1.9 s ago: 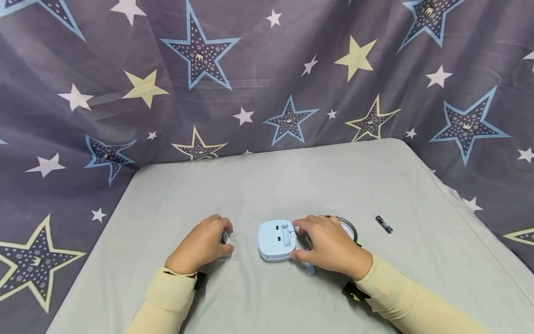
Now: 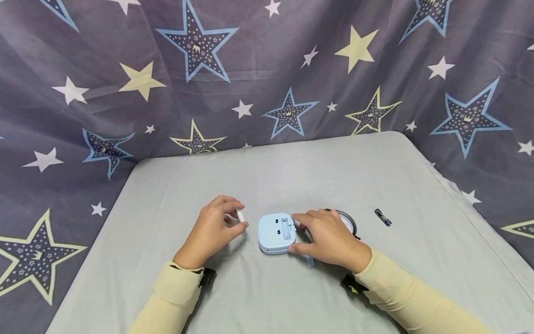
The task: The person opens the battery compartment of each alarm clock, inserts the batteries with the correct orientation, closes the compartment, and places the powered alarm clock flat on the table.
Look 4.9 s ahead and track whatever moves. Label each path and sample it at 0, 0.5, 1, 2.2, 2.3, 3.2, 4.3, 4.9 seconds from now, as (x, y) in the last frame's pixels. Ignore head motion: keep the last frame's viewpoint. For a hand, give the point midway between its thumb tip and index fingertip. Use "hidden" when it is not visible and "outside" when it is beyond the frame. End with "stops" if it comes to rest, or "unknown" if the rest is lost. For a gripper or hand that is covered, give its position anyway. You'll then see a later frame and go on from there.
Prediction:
white battery: (240, 216) (257, 216) (262, 212) (280, 215) (280, 216) (284, 223) (285, 224) (285, 228)
left hand: (240, 215) (254, 216) (259, 212) (276, 214) (276, 214) (278, 218) (278, 222) (278, 232)

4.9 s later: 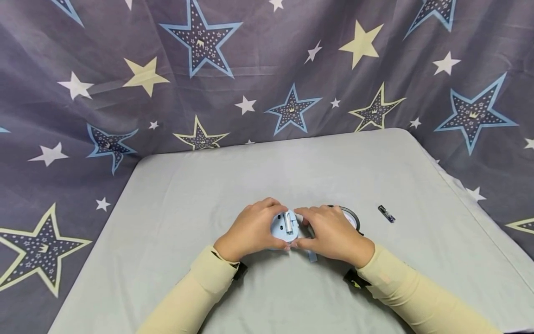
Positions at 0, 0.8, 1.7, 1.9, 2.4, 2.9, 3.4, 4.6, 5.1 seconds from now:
left hand: (281, 228) (281, 228) (281, 230) (282, 230) (282, 230) (277, 224) (265, 229) stops
right hand: (286, 228) (289, 223) (284, 213) (284, 217) (284, 222) (284, 220) (281, 220) (281, 230) (280, 229)

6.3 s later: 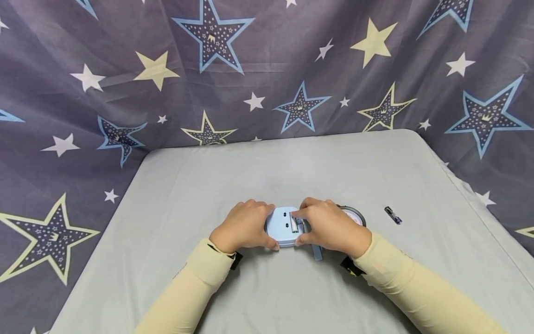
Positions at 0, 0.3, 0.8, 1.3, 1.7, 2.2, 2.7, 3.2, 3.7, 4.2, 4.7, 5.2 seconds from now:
light blue battery cover: (317, 251) (317, 251) (317, 251) (317, 251) (317, 251) (317, 251) (316, 246) (316, 246) (316, 243) (311, 233) (307, 229) (302, 223)
right hand: (287, 228) (287, 228) (289, 234) (293, 231) (297, 226) (304, 242) (306, 251) (306, 253) (305, 248) (299, 234) (295, 230) (292, 225)

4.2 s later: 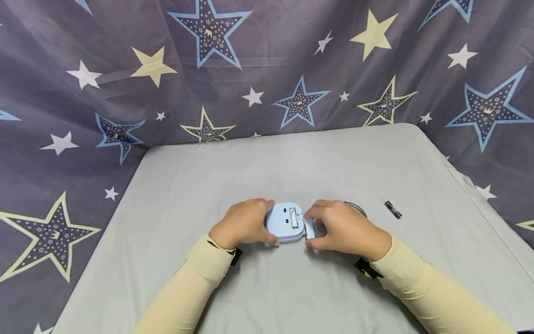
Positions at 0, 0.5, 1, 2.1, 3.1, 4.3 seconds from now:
light blue battery cover: (310, 229) (306, 225) (301, 220) (294, 216) stops
right hand: (298, 230) (295, 226) (291, 221) (284, 219) stops

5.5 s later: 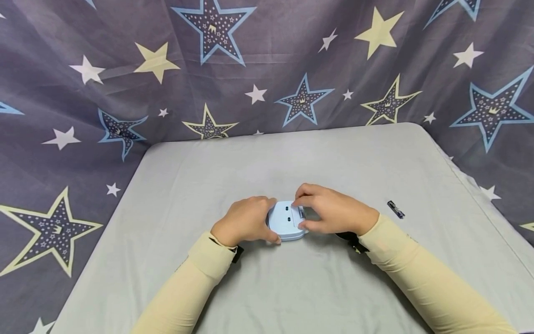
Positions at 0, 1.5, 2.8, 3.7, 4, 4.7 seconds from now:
light blue square alarm clock: (287, 221) (288, 220) (287, 221) (289, 220) (287, 217) (278, 213)
left hand: (271, 221) (272, 220) (271, 225) (280, 218) (277, 215) (270, 208)
right hand: (290, 216) (294, 218) (295, 225) (296, 217) (306, 212) (315, 209)

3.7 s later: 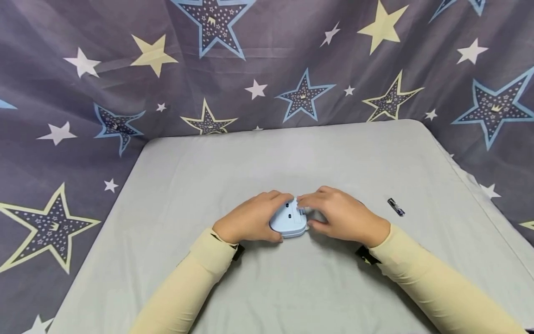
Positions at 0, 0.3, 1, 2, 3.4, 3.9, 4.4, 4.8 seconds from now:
light blue square alarm clock: (289, 218) (287, 215) (278, 211) (264, 202) stops
left hand: (280, 216) (278, 213) (270, 205) (255, 192) stops
right hand: (297, 215) (306, 210) (316, 207) (325, 204) stops

